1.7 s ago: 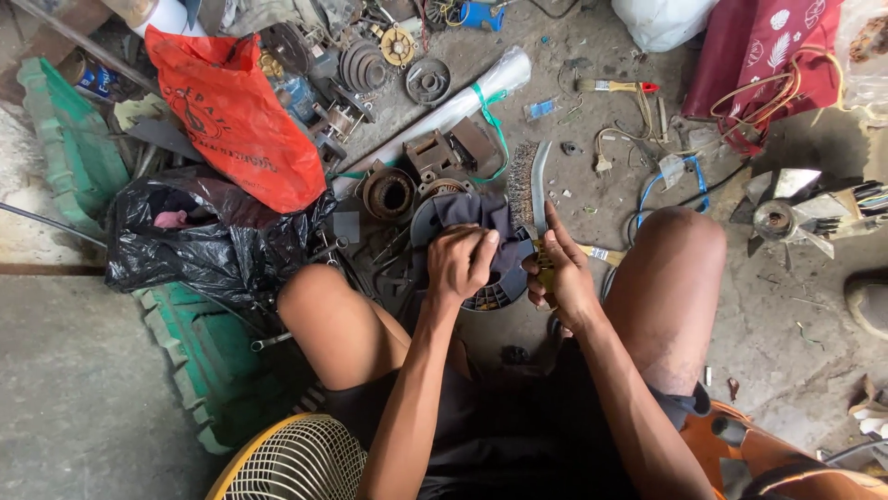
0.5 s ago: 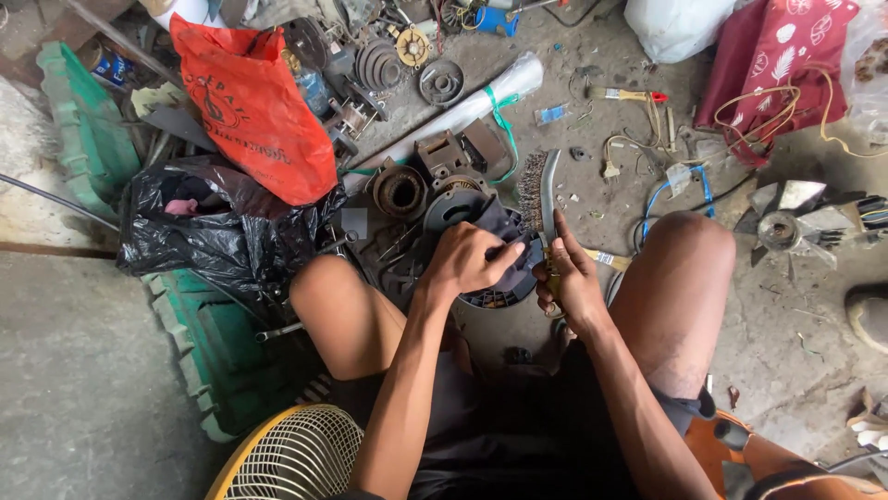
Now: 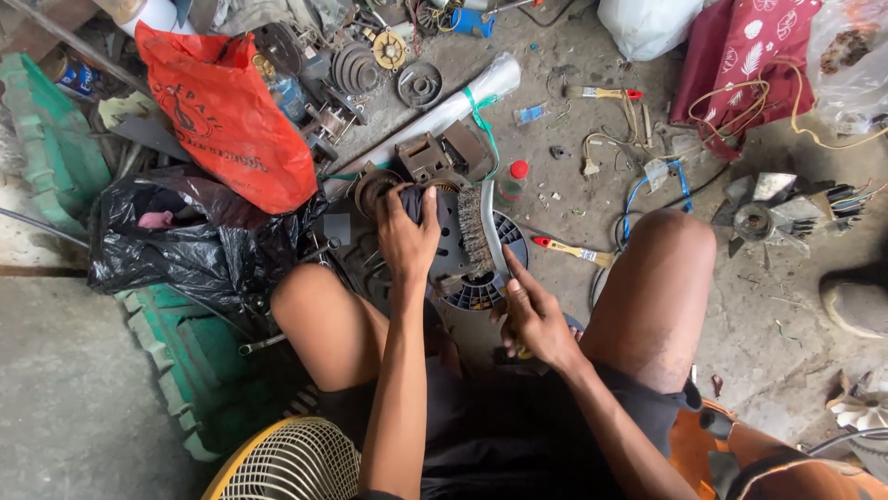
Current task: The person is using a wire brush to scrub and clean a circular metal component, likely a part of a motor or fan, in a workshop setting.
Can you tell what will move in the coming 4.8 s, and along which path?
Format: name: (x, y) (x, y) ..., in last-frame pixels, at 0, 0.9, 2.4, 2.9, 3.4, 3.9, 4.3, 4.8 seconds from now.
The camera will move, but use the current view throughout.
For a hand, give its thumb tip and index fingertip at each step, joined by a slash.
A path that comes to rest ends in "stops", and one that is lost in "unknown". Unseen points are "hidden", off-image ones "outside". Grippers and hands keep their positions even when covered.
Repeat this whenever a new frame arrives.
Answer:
wire brush: (494, 261) (514, 232) (527, 271) (519, 269) (522, 273) (518, 262) (497, 236) (503, 229)
right hand: (518, 285)/(510, 250) (531, 252)/(523, 221) (537, 302)/(531, 263) (532, 305)/(524, 260) (531, 306)/(526, 267) (531, 299)/(523, 258) (516, 269)/(505, 233) (519, 262)/(508, 227)

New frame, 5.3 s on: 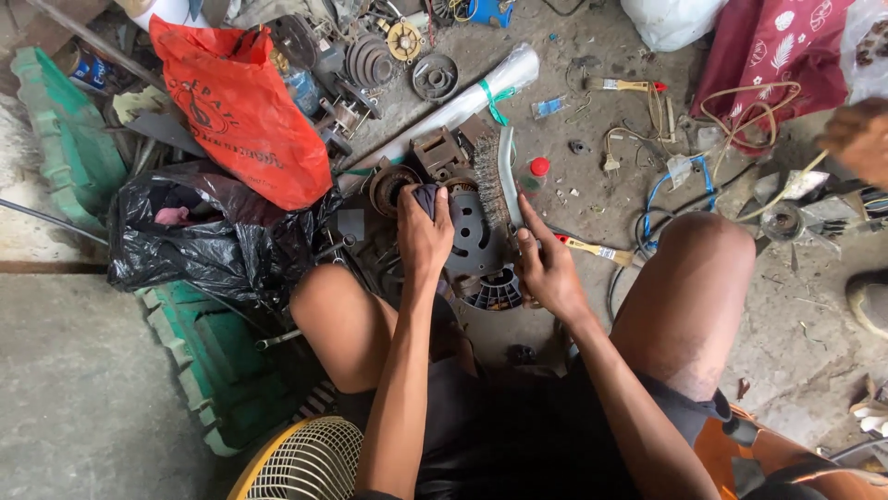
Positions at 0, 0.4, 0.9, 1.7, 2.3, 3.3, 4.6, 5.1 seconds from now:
wire brush: (512, 208) (532, 226) (527, 228) (532, 278) (525, 271) (530, 271) (531, 262) (540, 268)
left hand: (445, 190)/(427, 190) (446, 192)/(429, 191) (446, 192)/(427, 193) (438, 194)/(421, 197) (438, 192)/(422, 193) (439, 191)/(420, 192) (444, 198)/(428, 198) (430, 201)/(404, 196)
right hand: (529, 236)/(523, 203) (543, 262)/(536, 225) (540, 267)/(533, 229) (548, 310)/(542, 265) (538, 302)/(531, 260) (541, 301)/(536, 259) (540, 294)/(535, 254) (561, 304)/(556, 268)

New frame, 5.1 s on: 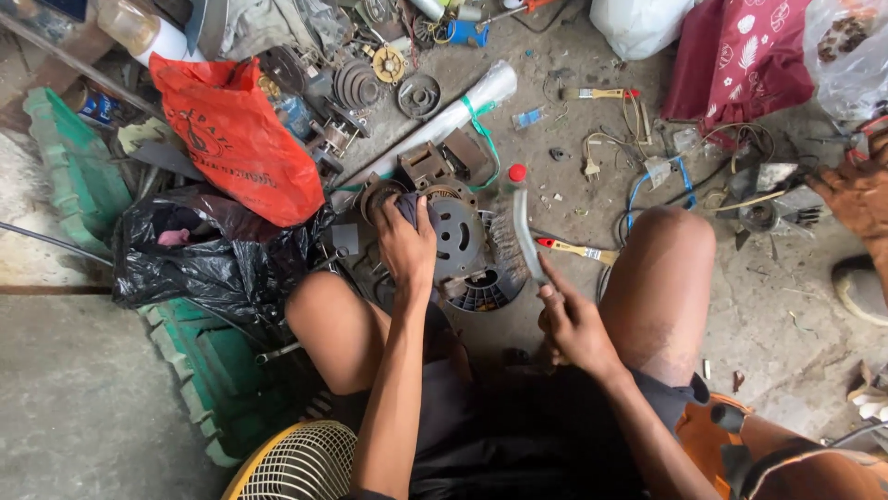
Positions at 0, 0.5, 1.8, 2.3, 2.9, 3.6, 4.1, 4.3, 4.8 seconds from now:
wire brush: (529, 262) (568, 253) (570, 252) (575, 255) (534, 268) (493, 218) (514, 226) (524, 256) (522, 255)
dark cloth rag: (408, 208) (440, 195) (458, 216) (455, 213) (410, 205) (422, 239) (422, 241) (416, 254) (425, 271)
round slotted metal motor cover: (448, 236) (457, 249) (468, 250) (469, 243) (454, 238) (460, 236) (460, 230) (453, 238) (444, 232)
left hand: (421, 204)/(397, 201) (490, 237)/(479, 220) (491, 231)/(473, 200) (484, 217)/(458, 193) (433, 198)/(410, 185) (435, 215)/(425, 221) (438, 217)/(428, 222) (427, 227)/(412, 233) (413, 229)/(405, 235)
right hand: (550, 296)/(544, 262) (579, 282)/(576, 248) (578, 279)/(576, 247) (579, 282)/(580, 248) (548, 297)/(546, 261) (510, 235)/(500, 207) (525, 256)/(521, 220) (539, 281)/(536, 252) (532, 285)/(531, 255)

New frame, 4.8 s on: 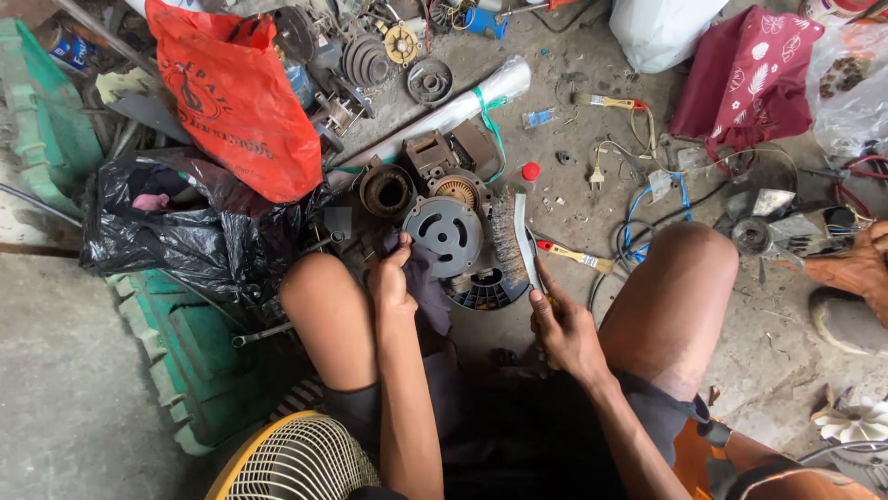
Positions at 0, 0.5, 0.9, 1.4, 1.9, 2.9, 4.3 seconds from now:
wire brush: (526, 265) (530, 263) (520, 267) (505, 231) (509, 228) (493, 215) (508, 225)
dark cloth rag: (420, 275) (432, 272) (420, 230) (441, 219) (438, 218) stops
round slotted metal motor cover: (443, 236) (460, 240) stops
left hand: (410, 232)/(402, 237) (443, 249)/(424, 260) (439, 221)/(415, 208) (457, 209)/(437, 196) stops
right hand: (536, 297)/(535, 266) (534, 295)/(538, 257) (525, 297)/(528, 256) (516, 261)/(515, 225) (517, 262)/(517, 225) (505, 255)/(505, 213) (513, 261)/(514, 222)

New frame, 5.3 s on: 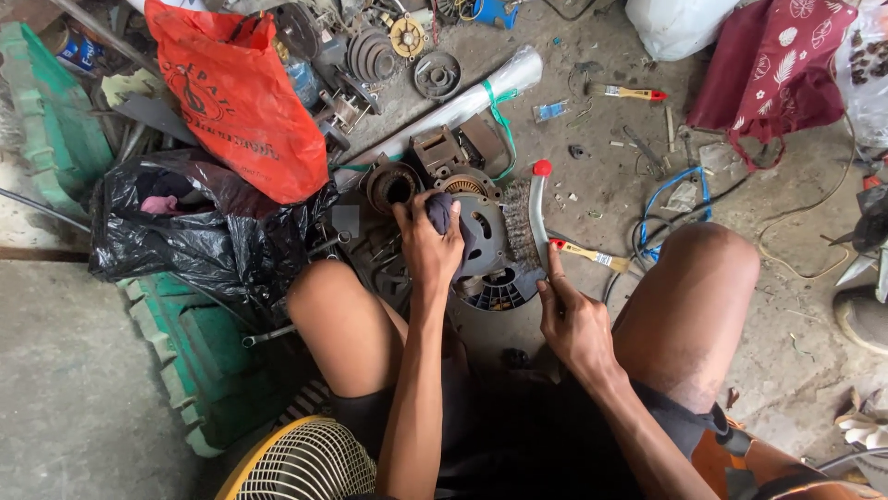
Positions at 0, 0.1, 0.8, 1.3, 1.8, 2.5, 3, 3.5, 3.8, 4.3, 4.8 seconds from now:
wire brush: (540, 253) (534, 249) (534, 259) (542, 274) (539, 267) (532, 270) (536, 277) (532, 266) (532, 291) (540, 278) (536, 275)
dark cloth rag: (443, 215) (440, 216) (441, 219) (434, 231) stops
left hand: (458, 208)/(439, 198) (458, 208)/(438, 197) (456, 214)/(438, 202) (451, 222)/(435, 208) (456, 221)/(440, 210) (455, 222)/(437, 213) (453, 222)/(437, 212) (452, 223)/(437, 212) (460, 225)/(443, 217) (455, 221)/(440, 210) (453, 220)/(437, 210)
right hand: (542, 290)/(545, 247) (537, 286)/(540, 242) (536, 298)/(539, 258) (546, 315)/(548, 275) (544, 307)/(549, 266) (536, 313)/(546, 267) (537, 318)/(547, 273) (534, 307)/(544, 263) (532, 337)/(546, 289) (541, 320)/(551, 272) (537, 317)/(545, 271)

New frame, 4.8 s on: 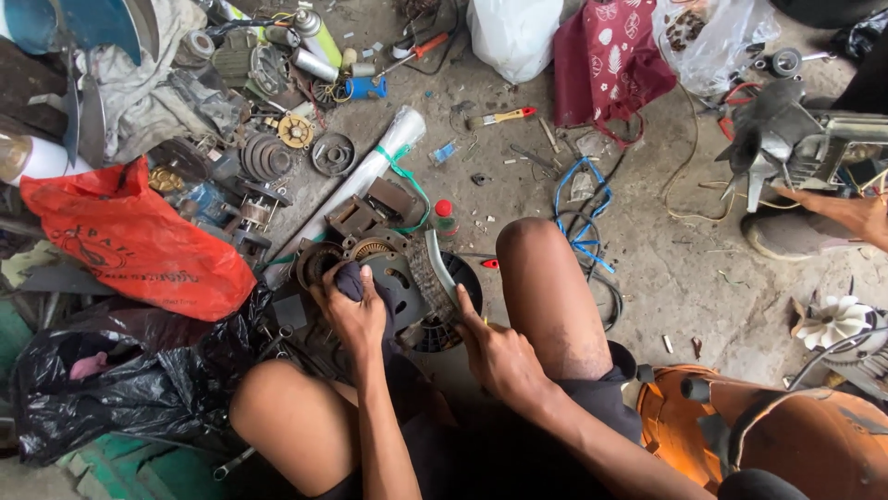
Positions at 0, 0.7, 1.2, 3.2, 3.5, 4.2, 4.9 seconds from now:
wire brush: (448, 293) (428, 273) (431, 262) hidden (456, 294) (430, 263) (447, 283)
dark cloth rag: (351, 282) (353, 278) (358, 276) hidden hidden (356, 260) (352, 271)
round slotted metal motor cover: (391, 290) (394, 286) (397, 286) hidden (401, 260) (393, 272) (390, 277)
left hand: (364, 269)/(346, 265) (368, 268)/(349, 264) (371, 265)/(352, 262) (391, 249)/(389, 248) (405, 262)/(382, 252) (368, 250)/(349, 247) (366, 261)/(346, 258)
right hand: (461, 330)/(456, 286) (446, 314)/(440, 272) (446, 301)/(442, 261) unknown

